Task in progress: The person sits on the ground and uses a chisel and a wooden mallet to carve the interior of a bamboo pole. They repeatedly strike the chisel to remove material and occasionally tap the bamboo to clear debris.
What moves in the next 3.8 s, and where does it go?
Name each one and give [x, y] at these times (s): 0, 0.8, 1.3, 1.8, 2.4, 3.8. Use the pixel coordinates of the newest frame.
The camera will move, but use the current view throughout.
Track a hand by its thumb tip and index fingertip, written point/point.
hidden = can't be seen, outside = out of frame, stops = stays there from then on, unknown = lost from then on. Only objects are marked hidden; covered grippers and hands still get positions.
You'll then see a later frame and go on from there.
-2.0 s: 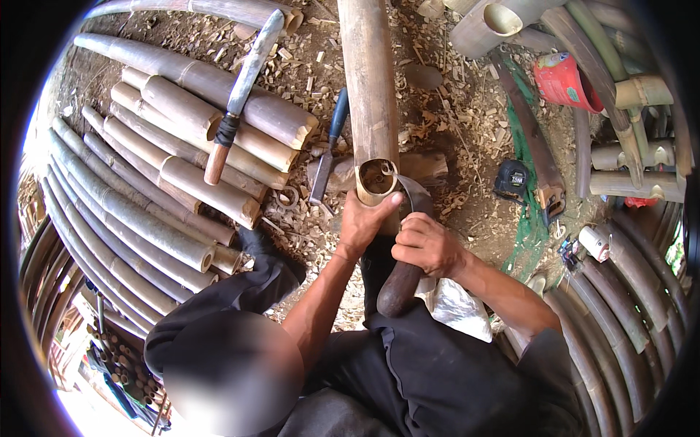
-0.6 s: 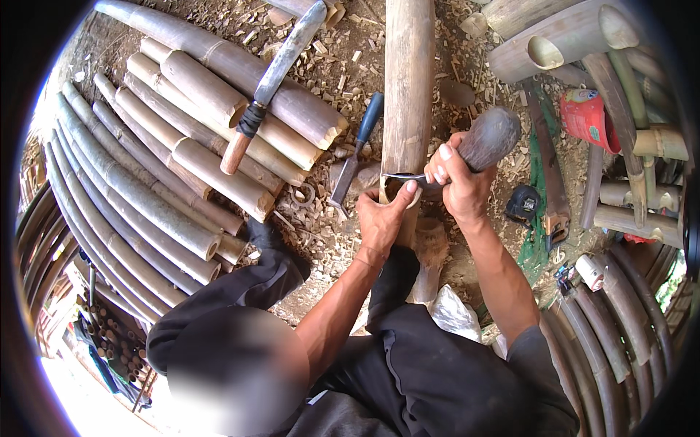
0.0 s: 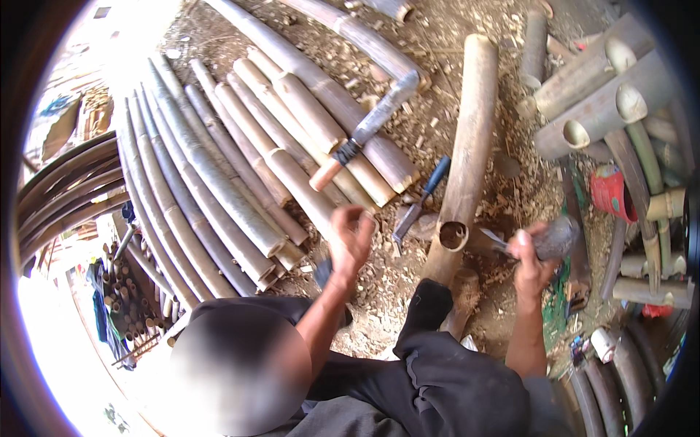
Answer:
curved carving knife with dark wooden handle: [530, 246] [501, 275] stops
short bamboo tube: [308, 111] [261, 108] [479, 291] [478, 321] hidden [415, 268]
frayed wooden club mallet: [463, 300] [463, 300] [467, 303] [523, 354] [501, 305] [498, 328]
left hand: [369, 214]/[359, 209] [176, 84]/[195, 52] [499, 286]/[531, 220] [467, 318]/[512, 286] [458, 305]/[505, 289] [456, 295]/[464, 250]
right hand: [520, 236]/[526, 229] [470, 311]/[488, 297] [442, 326]/[469, 319] [457, 393]/[515, 355] [448, 368]/[520, 329] [457, 307]/[462, 303]

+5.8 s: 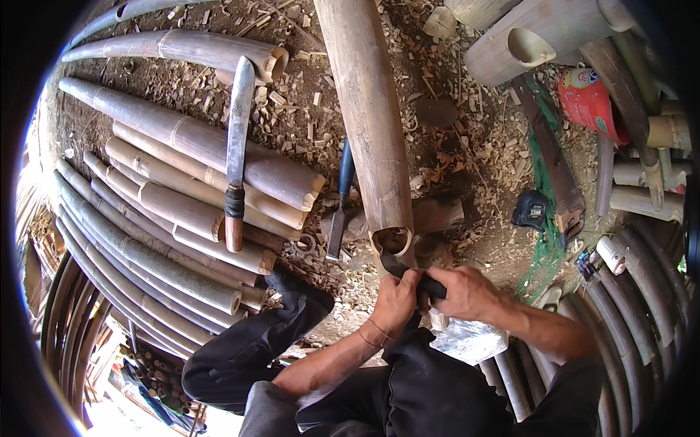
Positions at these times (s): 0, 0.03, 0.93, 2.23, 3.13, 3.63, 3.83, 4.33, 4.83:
curved carving knife with dark wooden handle: [424, 283] [424, 284] [438, 276] [435, 275] [435, 254] [434, 170] [420, 249] [341, 270] [401, 242]
left hand: [416, 269]/[425, 289] [413, 269]/[421, 291] [426, 262]/[448, 256] [422, 260]/[446, 260] [423, 252]/[434, 265] [372, 223]/[389, 242] [414, 291]/[428, 279] [337, 303]/[328, 285] [360, 229]/[345, 240]
right hand: [426, 300]/[431, 281] [422, 301]/[427, 283] [448, 293]/[448, 270] [437, 299]/[444, 274] [432, 280]/[435, 257] [398, 231]/[406, 228] [423, 263]/[431, 258] [349, 262]/[341, 269] [401, 235]/[387, 239]

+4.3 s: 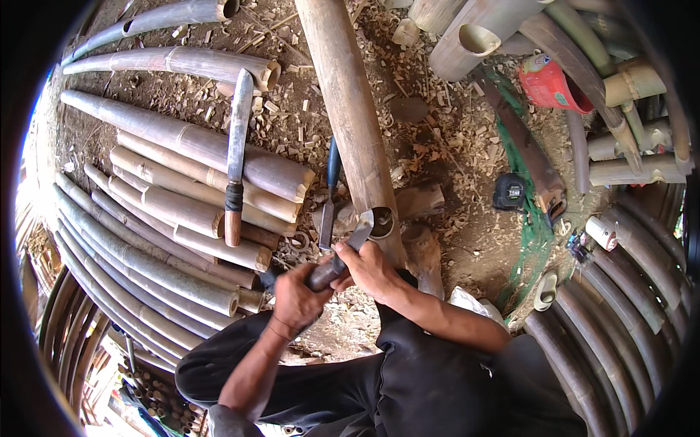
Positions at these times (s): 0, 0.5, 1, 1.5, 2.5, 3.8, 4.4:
curved carving knife with dark wooden handle: [334, 264] [387, 226] [366, 218] [341, 274] [347, 226] [442, 205] [455, 192]
left hand: [331, 291]/[322, 274] [345, 207]/[333, 216] [330, 213]/[326, 216] [323, 294]/[324, 277] [316, 228]/[311, 225] [394, 245]/[363, 227] [398, 233]/[370, 222]
right hand: [339, 249]/[333, 258] [384, 215]/[371, 216] [389, 213]/[368, 213] [363, 255]/[351, 263] [372, 220]/[354, 216] [424, 203]/[433, 186] [452, 173]/[455, 176]

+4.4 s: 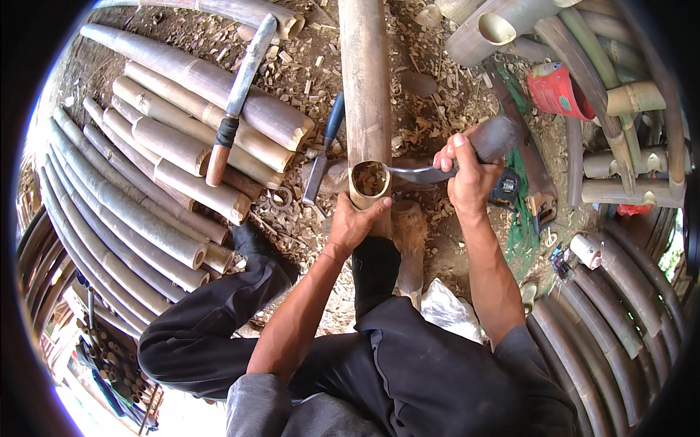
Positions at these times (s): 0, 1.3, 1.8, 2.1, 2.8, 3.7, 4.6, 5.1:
curved carving knife with dark wooden handle: [459, 156] [408, 238] [376, 258] [379, 237] [414, 133] [466, 242] hidden hidden
frayed wooden club mallet: [409, 247] [409, 247] [409, 247] [409, 247] [409, 247] [409, 247] [527, 248] [578, 257]
blue-handled chisel: [325, 149] [325, 149] [325, 149] [325, 149] [325, 149] [299, 115] [430, 173] [418, 176]
left hand: [390, 200]/[361, 190] [395, 196]/[367, 189] [369, 205]/[362, 197] [375, 193]/[365, 196] [379, 177]/[361, 195] [312, 93]/[301, 81] [433, 183]/[443, 157] [419, 183]/[431, 162]
right hand: [458, 136]/[461, 140] [397, 265]/[393, 262] [373, 284]/[364, 278] [375, 267]/[370, 262] [401, 123]/[406, 126] [455, 253]/[473, 235] [492, 319]/[512, 263] [519, 315]/[539, 257]

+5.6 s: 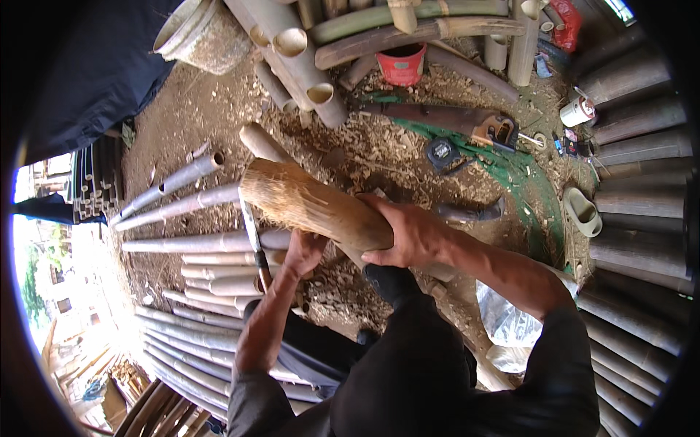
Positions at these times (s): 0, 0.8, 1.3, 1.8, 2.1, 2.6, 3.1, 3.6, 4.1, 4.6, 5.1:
frayed wooden club mallet: [334, 213] [409, 149] [358, 187] [336, 143] [298, 180] [295, 240] [352, 124] [321, 194] [287, 226] [292, 173] [308, 216]
blue-handled chisel: [336, 205] [334, 198] [333, 203] [322, 214] [312, 227] [320, 209] [329, 190] [340, 213] [350, 235] [360, 256] [326, 243]
left hand: [330, 235]/[333, 214] [348, 200]/[337, 190] [343, 204]/[335, 191] [335, 216]/[331, 207] [327, 230]/[327, 216] [317, 253]/[312, 238] [338, 190]/[328, 177] [333, 210]/[330, 191] [310, 244]/[305, 230] [361, 249]/[364, 236] [335, 242]/[334, 226]
right hand: [369, 261]/[360, 195] [417, 198]/[428, 144] [376, 219]/[387, 161] [350, 206]/[363, 137] [345, 232]/[333, 156] [344, 263]/[302, 209] [370, 194]/[384, 114] [367, 248]/[363, 176] [335, 259]/[302, 201] [332, 225]/[327, 157] [366, 258]/[351, 197]

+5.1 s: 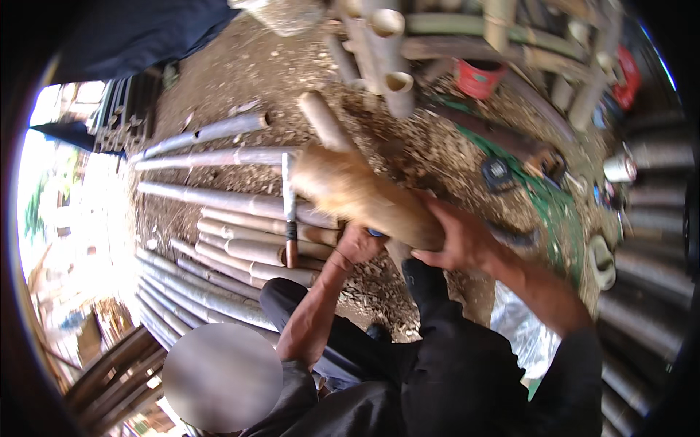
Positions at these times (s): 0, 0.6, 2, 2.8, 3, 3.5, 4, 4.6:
short bamboo tube: [257, 251] [257, 251] [363, 213] [363, 235] [366, 234] stops
frayed wooden club mallet: [366, 200] [480, 265] [487, 227] [385, 218] [382, 226] [412, 210] [371, 236] [563, 258]
blue-handled chisel: [375, 232] [361, 282] stops
left hand: [382, 232]/[385, 216] [288, 254]/[281, 240] [383, 232]/[369, 187] [387, 249]/[388, 206] [387, 247]/[388, 206] [386, 249]/[392, 208] [369, 244]/[373, 211] [308, 155]/[340, 141]
right hand: [420, 257]/[420, 194] [477, 315]/[495, 283] [479, 298]/[505, 253] [418, 311]/[432, 235] [420, 315]/[424, 249] [417, 312]/[427, 243] [418, 310]/[425, 246] [527, 244]/[543, 247]

